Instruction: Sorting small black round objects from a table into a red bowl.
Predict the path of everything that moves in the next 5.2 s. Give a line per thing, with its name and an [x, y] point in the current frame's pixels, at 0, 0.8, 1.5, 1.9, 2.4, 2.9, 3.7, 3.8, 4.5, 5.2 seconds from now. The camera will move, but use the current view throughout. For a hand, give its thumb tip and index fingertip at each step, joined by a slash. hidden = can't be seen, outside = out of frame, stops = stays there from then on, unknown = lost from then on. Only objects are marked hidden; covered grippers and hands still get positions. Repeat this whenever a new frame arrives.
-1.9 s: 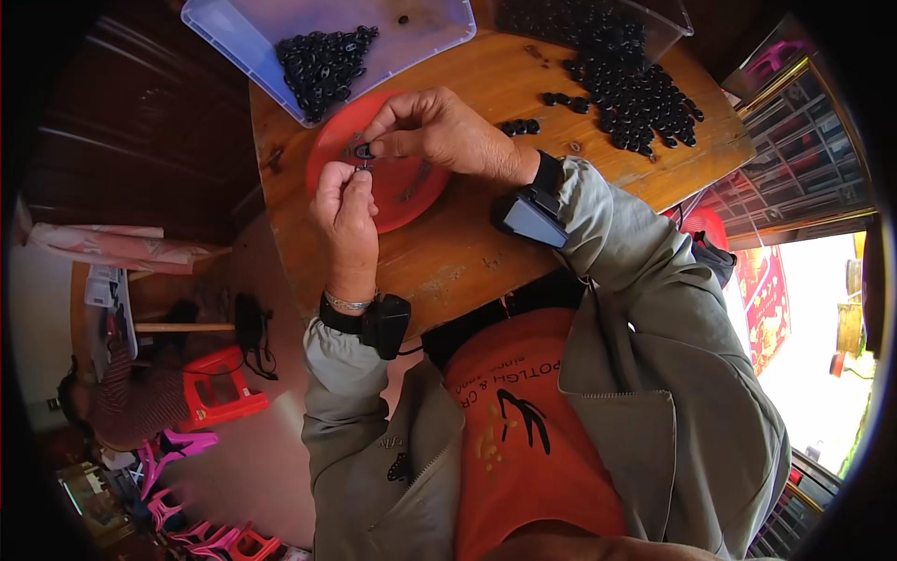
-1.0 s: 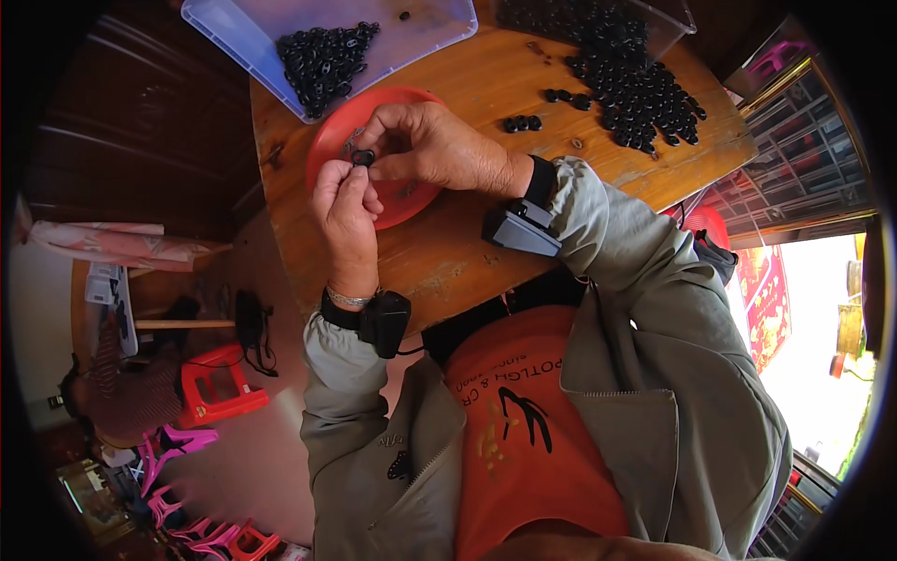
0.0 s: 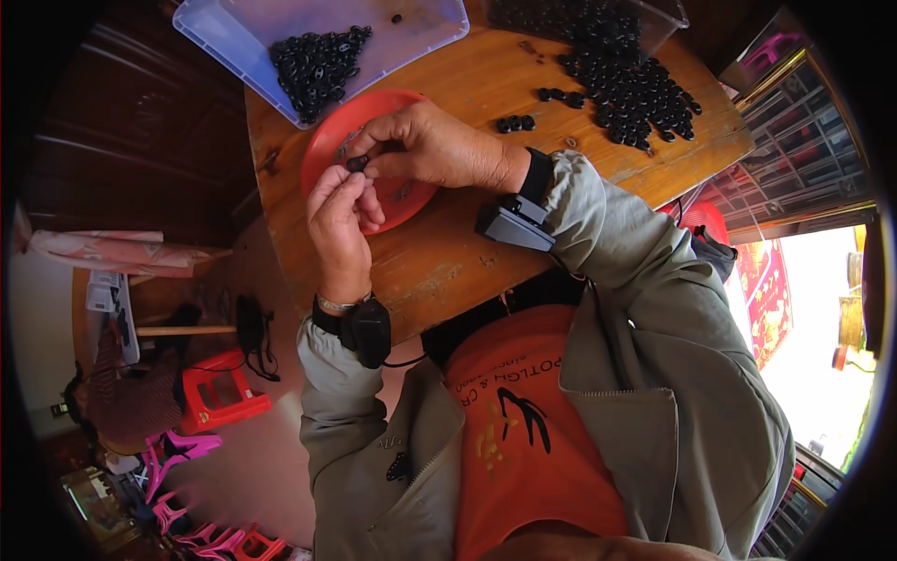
handful of small black plastic pieces: hidden hidden hidden hidden hidden hidden hidden hidden [368, 91] [424, 79]
left hand: [356, 173]/[363, 189] [361, 174]/[372, 187] [349, 169]/[366, 187] [348, 172]/[366, 181] [354, 168]/[370, 175] [349, 168]/[366, 174] [362, 164]/[367, 177] [365, 164]/[368, 178] [376, 179]/[371, 193] [373, 177]/[368, 192]
right hand: [374, 175]/[357, 162] [384, 188]/[361, 168] [375, 186]/[363, 170] outside [527, 111]/[522, 96] [528, 93]/[521, 87] [317, 91]/[297, 83] [316, 93]/[296, 86] [378, 81]/[371, 79] [435, 72]/[420, 73]

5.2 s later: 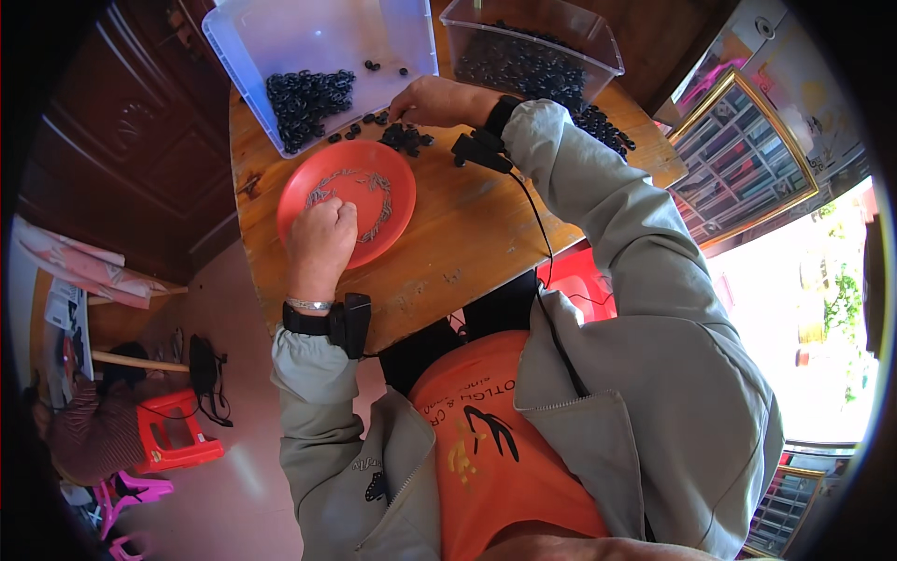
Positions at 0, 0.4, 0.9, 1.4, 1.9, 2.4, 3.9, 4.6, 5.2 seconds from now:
black oval plastic shell: hidden hidden hidden [341, 182] [348, 192] [346, 191] [429, 139] stops
left hand: [349, 204]/[341, 220] [344, 196]/[338, 212] [348, 192]/[344, 204] [346, 188]/[348, 193] [349, 196]/[349, 199] [338, 193]/[355, 200] [350, 197]/[362, 206] stops
right hand: [406, 118]/[393, 118] [417, 141]/[408, 137] [405, 131]/[406, 129] [354, 182]/[353, 177] [365, 191]/[365, 183] [361, 194]/[350, 187] [430, 137]/[424, 128] [436, 149]/[430, 142] [432, 129]/[430, 125]

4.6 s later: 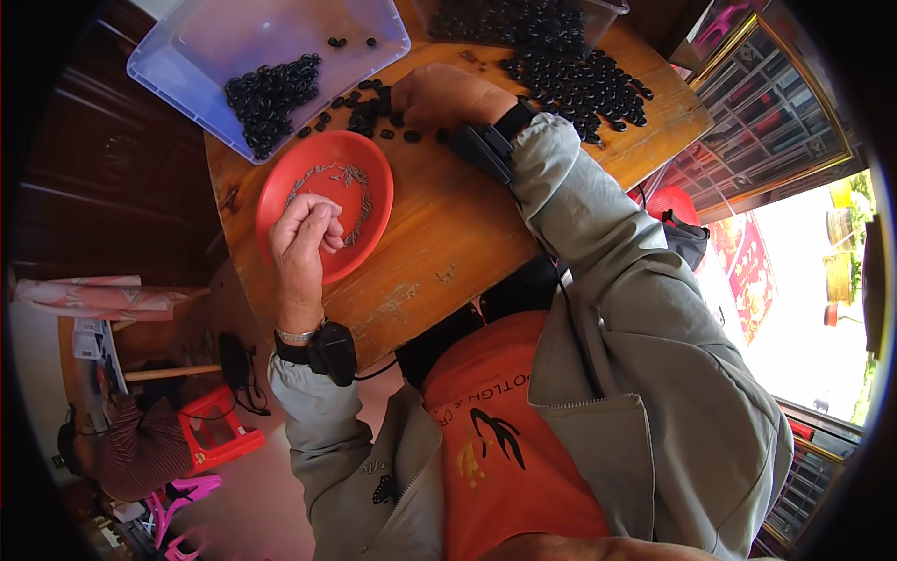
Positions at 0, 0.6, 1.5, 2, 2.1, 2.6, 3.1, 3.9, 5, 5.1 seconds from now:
small black plastic insert: hidden hidden [314, 209] [309, 202] [309, 194] [292, 197] [279, 194] [241, 206] stops
left hand: [320, 204]/[335, 213] [318, 204]/[334, 213] [298, 199]/[324, 202] [292, 202]/[310, 199] [292, 200]/[309, 196] [291, 200]/[296, 196] [281, 197]/[293, 200] [240, 209]/[251, 207] stops
right hand: [416, 124]/[410, 115] [409, 102]/[407, 97] [327, 201]/[322, 195] [328, 201]/[327, 189] [324, 191]/[327, 185] [307, 200]/[309, 201] [293, 196]/[295, 197] [339, 234]/[341, 228] [315, 197]/[313, 190] [308, 194]/[313, 186]

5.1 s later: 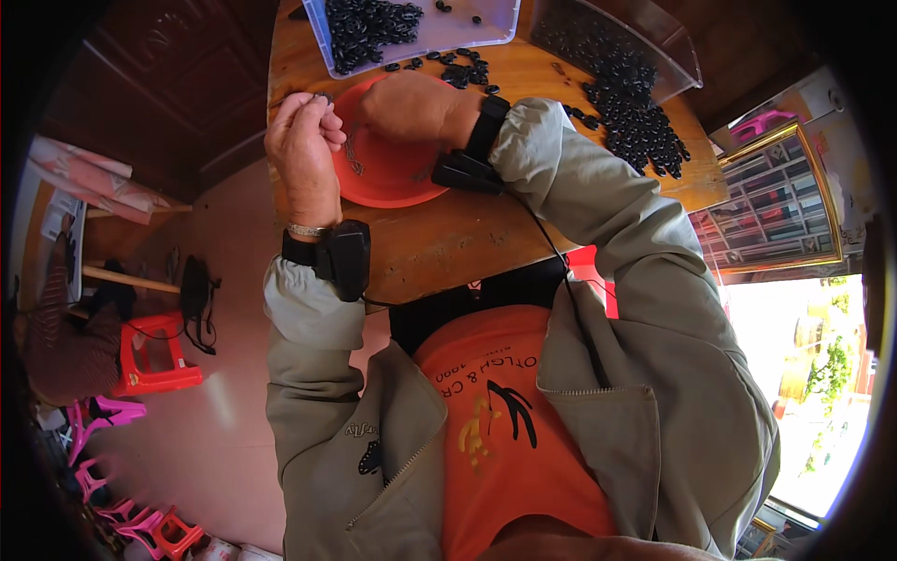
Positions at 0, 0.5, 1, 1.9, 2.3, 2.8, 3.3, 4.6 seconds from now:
small black plastic insert: [321, 97] [315, 96] [314, 95] [301, 96] [305, 97] [311, 94] [320, 96] [354, 102]
left hand: [317, 98]/[328, 102] [313, 96]/[320, 99] [313, 97]/[321, 100] [300, 96]/[310, 101] [303, 96]/[314, 100] [308, 97]/[319, 101] [315, 97]/[325, 101] [350, 105]/[360, 111]
right hand: [377, 123]/[382, 119] [377, 123]/[378, 119] [394, 111]/[389, 104] [359, 158]/[360, 150] [399, 114]/[397, 111] [428, 108]/[426, 104] [420, 109]/[420, 104] [408, 160]/[409, 157]

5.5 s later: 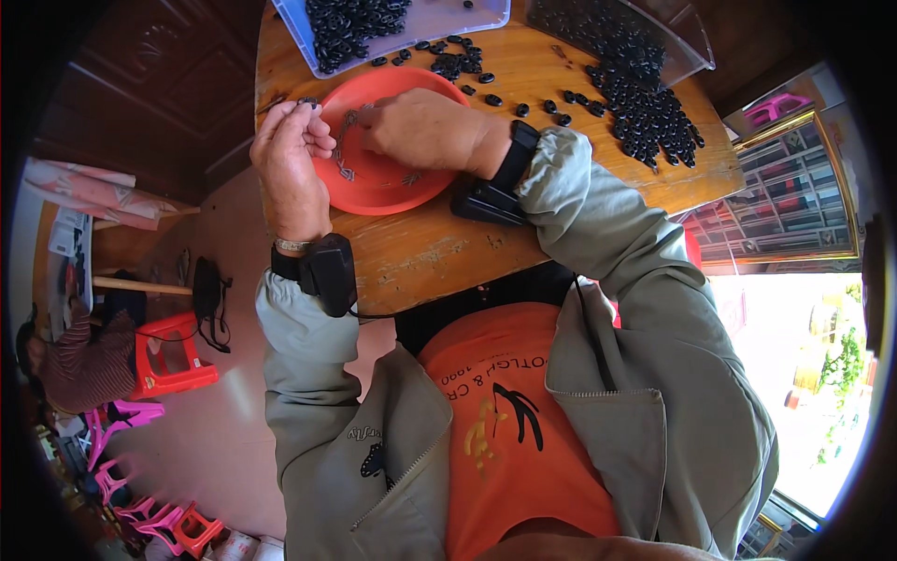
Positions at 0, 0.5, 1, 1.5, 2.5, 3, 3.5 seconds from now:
small black plastic insert: [307, 104] [290, 101] [356, 107] [378, 117] [384, 122] [344, 109] [349, 111]
tiny metal spring: hidden hidden [381, 102] [388, 113] [389, 116] [357, 109] [363, 111]
left hand: [302, 106]/[317, 110] [288, 104]/[300, 104] [350, 112]/[361, 121] [376, 119]/[381, 131] [387, 125]/[387, 138] [340, 111]/[349, 121] [344, 112]/[353, 121]
right hand: [383, 142]/[387, 138] [368, 144]/[375, 135] [399, 117]/[403, 111] [405, 113]/[406, 108] [404, 119]/[404, 110] [521, 69]/[519, 61] [484, 97]/[481, 86]

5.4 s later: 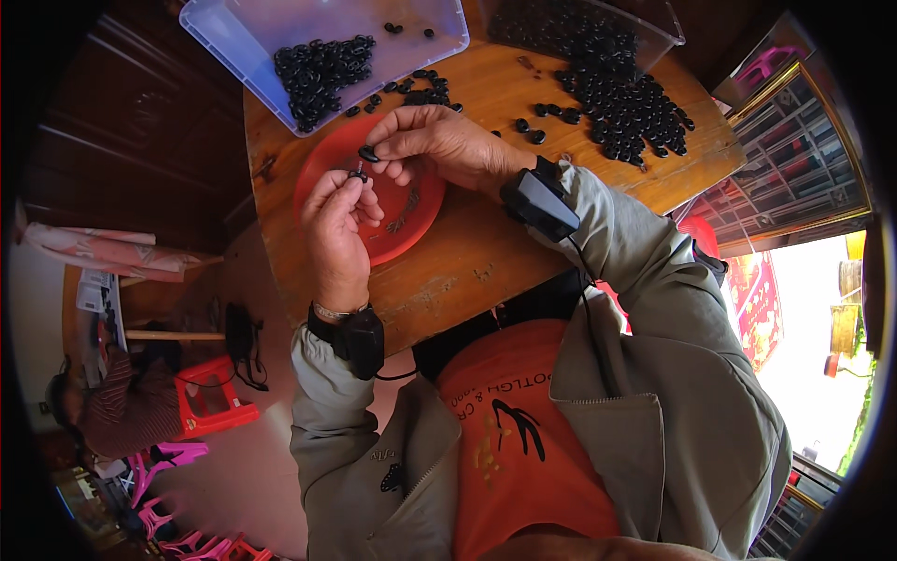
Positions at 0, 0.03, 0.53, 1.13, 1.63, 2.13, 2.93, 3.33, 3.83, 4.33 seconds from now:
black oval plastic shell: [369, 153] [367, 153] [365, 155] [360, 168] [363, 168] [362, 174] hidden hidden hidden hidden
left hand: [348, 180]/[361, 181] [349, 180]/[362, 182] [353, 180]/[363, 184] [354, 181]/[363, 184] [355, 179]/[366, 191] [359, 183]/[367, 204] [355, 177]/[375, 181] [355, 177]/[374, 188] [356, 177]/[374, 183] [353, 178]/[369, 182]
right hand: [384, 148]/[373, 145] [384, 149]/[372, 146] [379, 157]/[371, 148] [374, 174]/[368, 164] [377, 182]/[367, 165] [375, 189]/[363, 175] [382, 201]/[367, 182] [382, 200]/[379, 186] outside [467, 100]/[461, 94]

